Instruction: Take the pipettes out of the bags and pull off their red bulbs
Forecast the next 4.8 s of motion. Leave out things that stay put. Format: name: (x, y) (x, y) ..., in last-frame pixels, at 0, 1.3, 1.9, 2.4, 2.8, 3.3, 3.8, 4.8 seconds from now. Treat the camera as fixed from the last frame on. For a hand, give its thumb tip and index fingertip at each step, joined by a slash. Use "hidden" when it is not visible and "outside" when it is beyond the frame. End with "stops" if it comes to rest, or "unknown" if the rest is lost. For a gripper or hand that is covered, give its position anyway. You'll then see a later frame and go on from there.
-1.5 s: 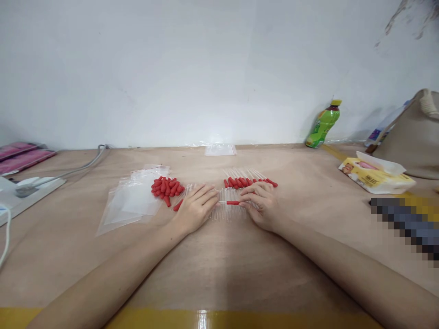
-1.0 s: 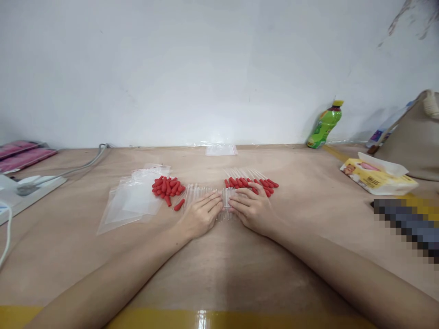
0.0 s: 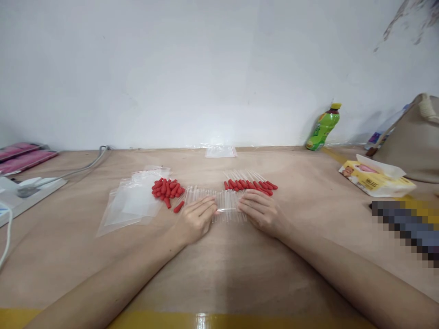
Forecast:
clear glass pipette tube: (227, 210) (202, 208) hidden hidden hidden hidden hidden hidden
red rubber bulb: hidden hidden (271, 183) (242, 195) (236, 204) (233, 210) (236, 210) (269, 182)
clear glass pipette tube: hidden hidden (262, 176) (228, 193) (224, 203) (225, 210) (226, 210) (202, 206)
left hand: (213, 210)/(218, 207) (211, 226)/(213, 198) (205, 222)/(213, 195) (214, 201)/(222, 189) (219, 205)/(223, 200) (219, 210)/(223, 210) (214, 211)/(220, 210) (209, 206)/(210, 202)
right hand: (245, 209)/(239, 208) (273, 180)/(272, 182) (274, 181)/(276, 185) (248, 195)/(248, 197) (236, 206)/(235, 199) (233, 211)/(229, 209) (242, 211)/(236, 210) (273, 181)/(273, 181)

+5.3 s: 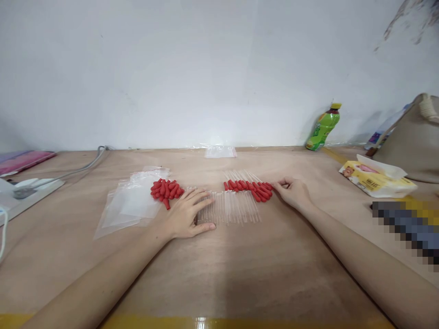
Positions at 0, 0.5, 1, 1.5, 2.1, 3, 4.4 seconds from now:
red rubber bulb: hidden (267, 186) (269, 176) (235, 203) (232, 211) (264, 183) hidden
clear glass pipette tube: hidden (257, 177) (259, 170) (222, 200) (225, 211) (211, 193) hidden
left hand: (212, 226)/(216, 200) (212, 226)/(216, 202) (212, 220)/(216, 199) (213, 202)/(222, 192) (219, 212)/(225, 210) (200, 199)/(204, 195) (213, 222)/(217, 204)
right hand: (273, 183)/(275, 187) (271, 187)/(269, 185) (273, 178)/(272, 177) (242, 203)/(240, 202) (231, 210)/(228, 209) (263, 185)/(260, 182) (265, 184)/(265, 184)

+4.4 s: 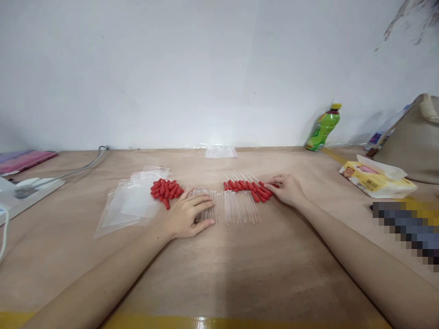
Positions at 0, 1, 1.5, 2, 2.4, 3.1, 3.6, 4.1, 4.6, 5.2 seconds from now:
red rubber bulb: (263, 186) (234, 206) (231, 215) (255, 190) (270, 174) (269, 185) hidden hidden hidden hidden
clear glass pipette tube: (252, 177) (222, 206) (225, 214) (217, 206) (210, 186) (213, 205) hidden hidden hidden hidden
red rubber bulb: hidden hidden hidden hidden hidden hidden (256, 186) (257, 185) (247, 203) (236, 214)
clear glass pipette tube: hidden hidden hidden hidden hidden hidden (247, 176) (250, 175) (232, 201) (229, 213)
left hand: (212, 221)/(217, 204) (217, 208)/(222, 203) (220, 215)/(225, 213) (207, 210)/(213, 207) (199, 198)/(208, 186) (220, 219)/(221, 203) (225, 229)/(227, 198) (223, 226)/(224, 199) (216, 207)/(224, 193) (223, 213)/(229, 210)
right hand: (265, 184)/(265, 184) (234, 211)/(232, 204) (233, 214)/(229, 211) (251, 207)/(244, 207) (273, 178)/(267, 174) (266, 182)/(268, 184) (257, 181)/(261, 186) (254, 179)/(259, 185) (249, 202)/(245, 198) (236, 214)/(231, 209)

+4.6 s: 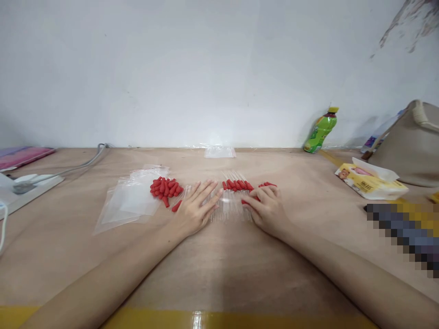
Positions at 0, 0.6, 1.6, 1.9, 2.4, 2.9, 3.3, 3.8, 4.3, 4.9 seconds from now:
red rubber bulb: (246, 202) (234, 213) (263, 187) (280, 175) (266, 183) hidden hidden hidden hidden hidden
clear glass pipette tube: (230, 200) (227, 212) (217, 193) (216, 190) (216, 204) hidden hidden hidden hidden hidden
red rubber bulb: hidden hidden hidden hidden hidden (249, 186) (248, 186) (255, 191) (239, 212) (236, 218)
clear glass pipette tube: hidden hidden hidden hidden hidden (242, 177) (242, 177) (236, 181) (226, 211) (228, 217)
left hand: (215, 206)/(223, 192) (222, 212)/(228, 209) (206, 198)/(210, 195) (209, 197)/(214, 194) (225, 220)/(226, 201) (222, 227)/(226, 203) (222, 221)/(223, 194) (216, 207)/(221, 190) (221, 214)/(226, 209) (222, 218)/(227, 216)
right hand: (247, 201)/(243, 197) (234, 213)/(230, 208) (264, 191)/(260, 182) (275, 176)/(277, 173) (268, 183)/(270, 184) (260, 180)/(261, 182) (246, 186)/(250, 188) (253, 190)/(253, 190) (238, 215)/(236, 203) (235, 217)/(231, 212)

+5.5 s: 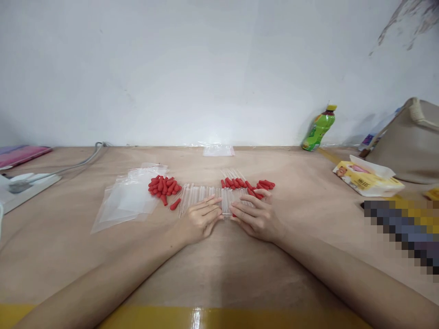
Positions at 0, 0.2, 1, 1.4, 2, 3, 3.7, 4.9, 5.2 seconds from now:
red rubber bulb: (235, 217) (236, 215) (235, 217) (253, 197) (271, 175) (267, 182) hidden hidden hidden
clear glass pipette tube: (226, 215) (226, 214) (226, 216) (228, 215) (205, 191) (205, 203) hidden hidden hidden
red rubber bulb: hidden hidden hidden hidden hidden hidden (244, 176) (230, 214) (230, 215)
clear glass pipette tube: hidden hidden hidden hidden hidden hidden (234, 171) (225, 213) (225, 214)
left hand: (220, 217)/(225, 215) (220, 217)/(224, 214) (220, 219)/(224, 217) (215, 216)/(220, 214) (199, 194)/(208, 188) (214, 220)/(216, 197) (213, 213)/(217, 192) (221, 214)/(227, 210) (221, 215)/(226, 212)
right hand: (235, 216)/(231, 212) (232, 217)/(229, 210) (239, 216)/(233, 214) (249, 212)/(241, 212) (275, 178)/(274, 172) (268, 178)/(268, 180) (248, 176)/(248, 180) (229, 216)/(225, 212) (232, 216)/(226, 213)

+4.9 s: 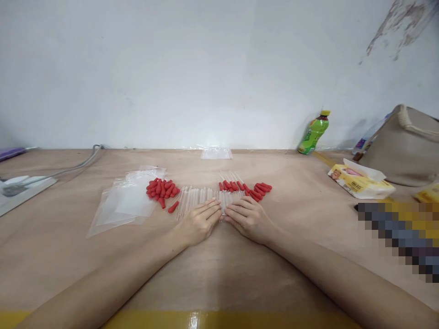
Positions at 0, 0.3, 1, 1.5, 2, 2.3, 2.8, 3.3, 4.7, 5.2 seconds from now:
red rubber bulb: (227, 217) (228, 217) (227, 216) (229, 218) (230, 219) (232, 218) (276, 174) (265, 181) hidden hidden
clear glass pipette tube: (222, 216) (222, 216) (222, 215) (223, 217) (223, 219) (223, 218) (200, 184) (207, 205) hidden hidden
glass pipette with red bulb: hidden hidden hidden hidden hidden hidden (239, 183) (239, 183) (238, 183) (237, 173)
left hand: (218, 216)/(225, 212) (219, 217)/(224, 215) (219, 217)/(221, 215) (220, 220)/(222, 219) (219, 221)/(222, 219) (215, 220)/(218, 218) (191, 193)/(199, 185) (210, 207)/(211, 199) (210, 211)/(214, 203) (207, 207)/(213, 193)
right hand: (227, 218)/(223, 214) (229, 219)/(223, 216) (227, 220)/(225, 212) (232, 219)/(226, 217) (232, 221)/(229, 220) (236, 219)/(235, 218) (276, 178)/(274, 171) (268, 179)/(270, 181) (242, 184)/(247, 187) (238, 175)/(236, 175)

